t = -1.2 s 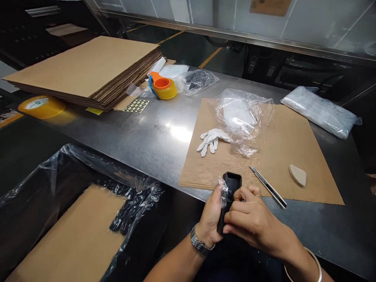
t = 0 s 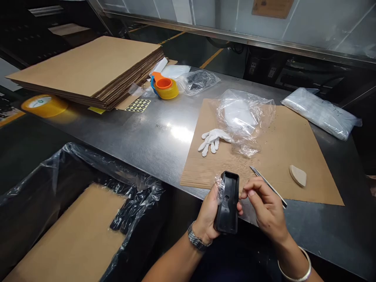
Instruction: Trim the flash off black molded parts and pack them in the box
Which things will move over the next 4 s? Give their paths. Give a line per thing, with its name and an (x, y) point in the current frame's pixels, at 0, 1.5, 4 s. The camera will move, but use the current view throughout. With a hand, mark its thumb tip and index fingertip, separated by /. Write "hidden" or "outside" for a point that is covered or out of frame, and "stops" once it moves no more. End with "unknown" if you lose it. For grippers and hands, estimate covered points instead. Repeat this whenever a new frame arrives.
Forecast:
black molded part in clear wrap: (227, 203) (232, 198) (110, 201)
left hand: (220, 179)/(239, 193) (219, 174)/(222, 175) (109, 201)/(105, 199)
right hand: (249, 190)/(243, 191) (243, 200)/(235, 204) unknown

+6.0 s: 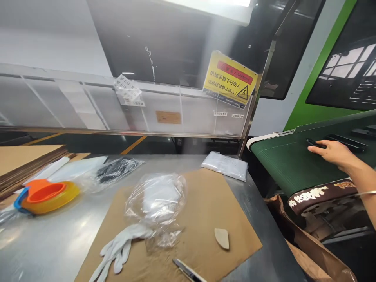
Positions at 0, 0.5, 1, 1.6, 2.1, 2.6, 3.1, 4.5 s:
black molded part: (316, 144) (177, 271) outside outside outside outside outside outside
beige wedge-shaped pad: (222, 238) (222, 238) (222, 238) (201, 259) outside outside outside outside
right hand: (306, 144)/(313, 145) (192, 266)/(174, 278) outside (194, 272)/(192, 252) outside outside outside outside

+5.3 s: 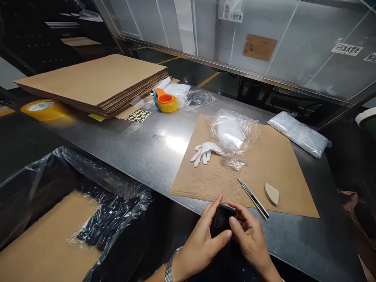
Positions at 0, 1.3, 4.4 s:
black molded part: (223, 222) (207, 221) hidden
utility knife: (253, 198) (248, 193) (207, 271)
left hand: (230, 231)/(222, 197) (201, 201)/(220, 220) unknown
right hand: (231, 220)/(227, 205) (247, 193)/(249, 191) (198, 258)/outside

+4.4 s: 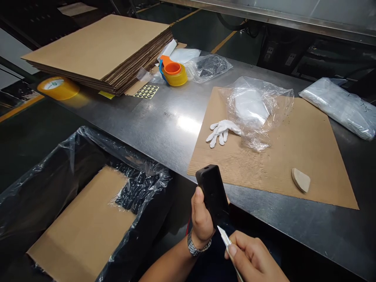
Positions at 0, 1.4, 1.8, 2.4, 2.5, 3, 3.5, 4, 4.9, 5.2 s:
black molded part: hidden (196, 202) (197, 203) (205, 196) (207, 195) (213, 196) (214, 198) (217, 198) (216, 202) (216, 203)
utility knife: (233, 257) hidden hidden (240, 240) (244, 235) (247, 238) (248, 239) (251, 238) (249, 243) (249, 243)

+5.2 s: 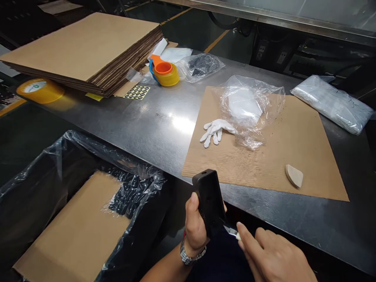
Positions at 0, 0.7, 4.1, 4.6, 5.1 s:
utility knife: (244, 240) (245, 237) (244, 237) (245, 237) (254, 225)
right hand: (247, 242)/(241, 226) (247, 238)/(240, 221) (245, 242)/(238, 221) (246, 241)/(242, 220) (256, 232)/(247, 212)

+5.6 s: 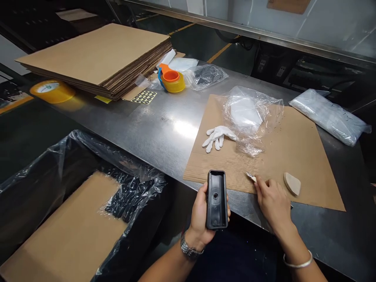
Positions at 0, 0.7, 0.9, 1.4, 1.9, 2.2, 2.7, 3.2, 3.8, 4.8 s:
black molded part: (217, 200) (226, 206) (227, 210) (227, 211) (228, 217) (233, 228) (237, 232) (236, 229) (233, 217) (232, 170)
right hand: (258, 185)/(257, 177) (232, 206)/(240, 218) (243, 189)/(248, 200) (226, 234)/(223, 223) (224, 228)/(222, 226) (242, 194)/(237, 193) (249, 202)/(242, 197) (245, 211)/(243, 195) (236, 222)/(247, 187) (246, 123)/(246, 121)

